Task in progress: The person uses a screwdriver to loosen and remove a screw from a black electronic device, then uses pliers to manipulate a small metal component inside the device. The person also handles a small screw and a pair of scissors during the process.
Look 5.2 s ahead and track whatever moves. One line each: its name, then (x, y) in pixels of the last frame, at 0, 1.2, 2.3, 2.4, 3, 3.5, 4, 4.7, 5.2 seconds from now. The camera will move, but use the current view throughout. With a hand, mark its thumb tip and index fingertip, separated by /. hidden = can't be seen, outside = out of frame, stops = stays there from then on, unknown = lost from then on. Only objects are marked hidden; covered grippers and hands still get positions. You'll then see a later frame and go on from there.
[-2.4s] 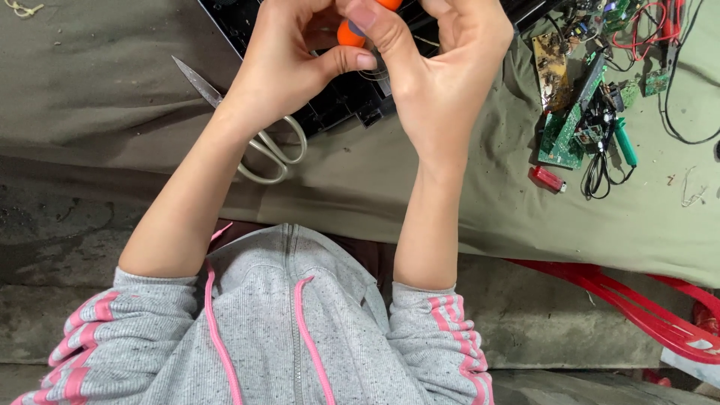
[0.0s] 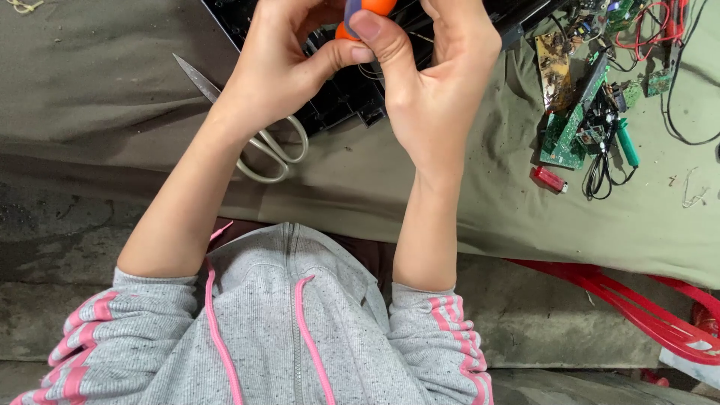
left hand: (375, 45)/(357, 21) (386, 55)/(353, 14) (381, 49)/(363, 16) (375, 44)/(355, 29) (365, 39)/(354, 30) (366, 44)/(340, 41) (352, 31)/(346, 12) (357, 32)/(352, 42) (386, 49)/(344, 37)
right hand: (358, 3)/outside (374, 2)/outside outside outside outside (369, 3)/outside (337, 21)/outside (382, 10)/outside (342, 14)/outside

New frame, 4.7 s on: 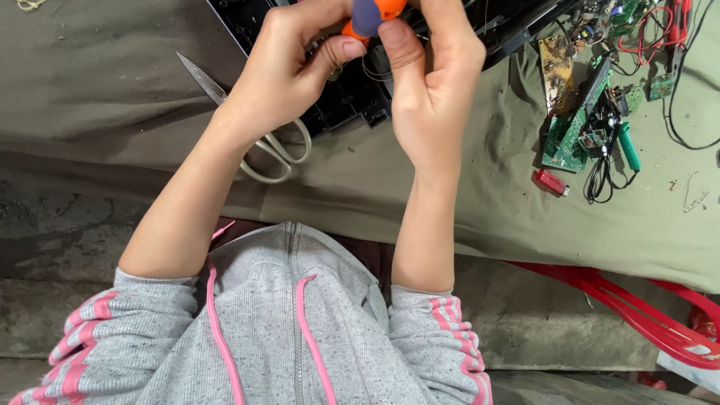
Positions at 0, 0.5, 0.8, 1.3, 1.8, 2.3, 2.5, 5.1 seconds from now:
orange and blue screwdriver: (359, 26) (370, 29) (361, 32) (354, 26) (371, 33) (394, 34) (395, 32) hidden
left hand: (364, 34)/(359, 44) (392, 52)/(350, 40) (382, 59)/(376, 29) (373, 44)/(361, 26) (357, 54)/(344, 23) (325, 85)/(320, 65) (340, 82)/(329, 70) (343, 77)/(330, 70)
right hand: (392, 15)/outside (350, 18)/outside (368, 22)/outside (350, 39)/(360, 8) (384, 32)/(401, 0) (438, 40)/outside (437, 34)/outside unknown

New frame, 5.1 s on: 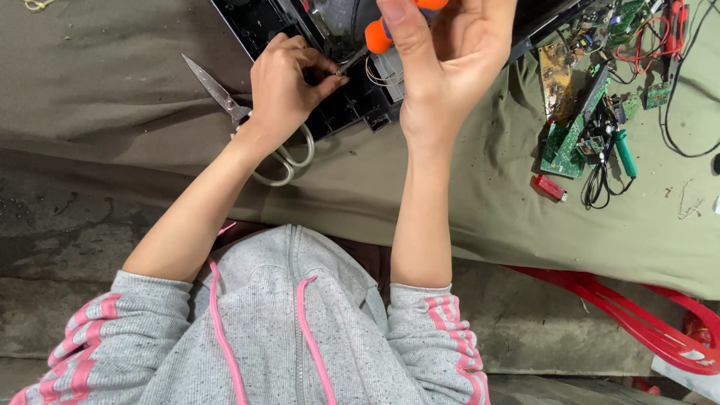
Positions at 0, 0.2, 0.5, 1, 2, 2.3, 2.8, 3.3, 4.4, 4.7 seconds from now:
orange and blue screwdriver: hidden (382, 29) (394, 27) (381, 27) (384, 30) (394, 23) (403, 30) (397, 20) (400, 29) (397, 21)

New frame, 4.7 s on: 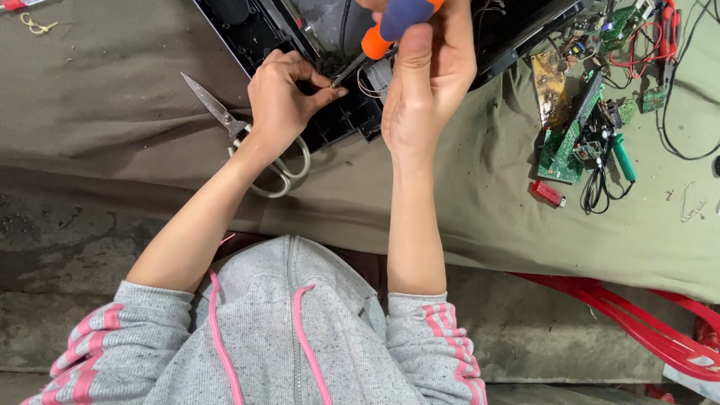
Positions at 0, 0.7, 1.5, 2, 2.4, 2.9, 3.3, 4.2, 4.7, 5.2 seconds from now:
orange and blue screwdriver: (380, 38) (380, 46) (369, 147) (364, 155) (358, 154) stops
right hand: (419, 31)/outside (408, 48)/(397, 13) (343, 149)/(352, 119) (357, 158)/(327, 153) (328, 168)/(326, 153) (351, 123)/(349, 109) (348, 113)/(346, 102) (348, 119)/(340, 109) stops

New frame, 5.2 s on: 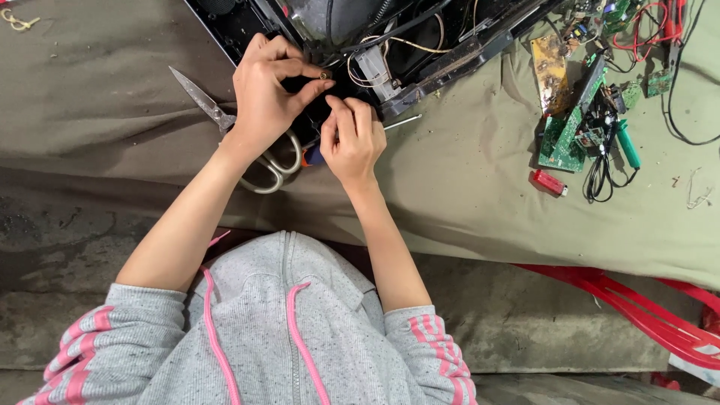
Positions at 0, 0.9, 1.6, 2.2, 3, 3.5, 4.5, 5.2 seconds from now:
long brass screw: (324, 75) (324, 77) (320, 82) (310, 73) (298, 138) (295, 154) (279, 156) (272, 153)
left hand: (334, 79)/(324, 67) (333, 81)/(323, 70) (334, 83)/(327, 66) (330, 78)/(307, 78) (297, 145)/(317, 116) (292, 161)/(316, 131) (281, 160)/(291, 153) (273, 160)/(279, 145)
right hand: (338, 109)/(330, 99) (338, 109)/(330, 99) (339, 110)/(329, 101) (339, 109)/(331, 99) (331, 109)/(324, 99) (330, 106)/(321, 95) (329, 105)/(318, 94) (289, 166)/(291, 159)

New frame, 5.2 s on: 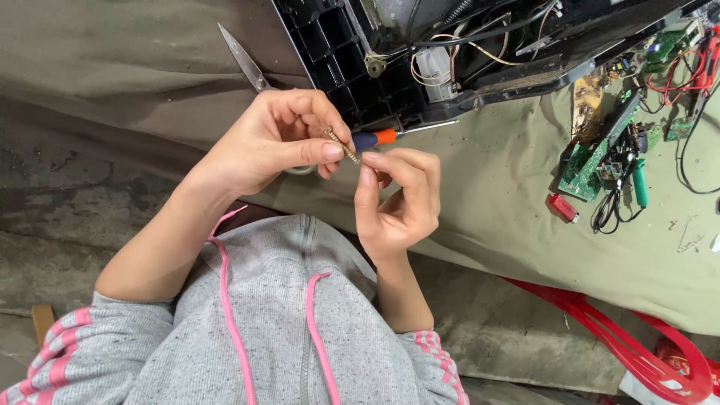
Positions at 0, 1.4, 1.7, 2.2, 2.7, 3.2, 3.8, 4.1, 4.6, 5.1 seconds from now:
long brass screw: (341, 144) (339, 146) (299, 99) outside outside outside outside outside outside outside
left hand: (342, 152)/(348, 137) (341, 156)/(338, 146) (301, 103)/(295, 92) outside outside outside outside outside outside outside
right hand: (364, 162)/(365, 155) (358, 156)/(358, 156) (379, 118)/(376, 115) (379, 72)/(386, 64) (376, 66)/(379, 67) (371, 67)/(390, 60) (398, 63)/(396, 63) stops

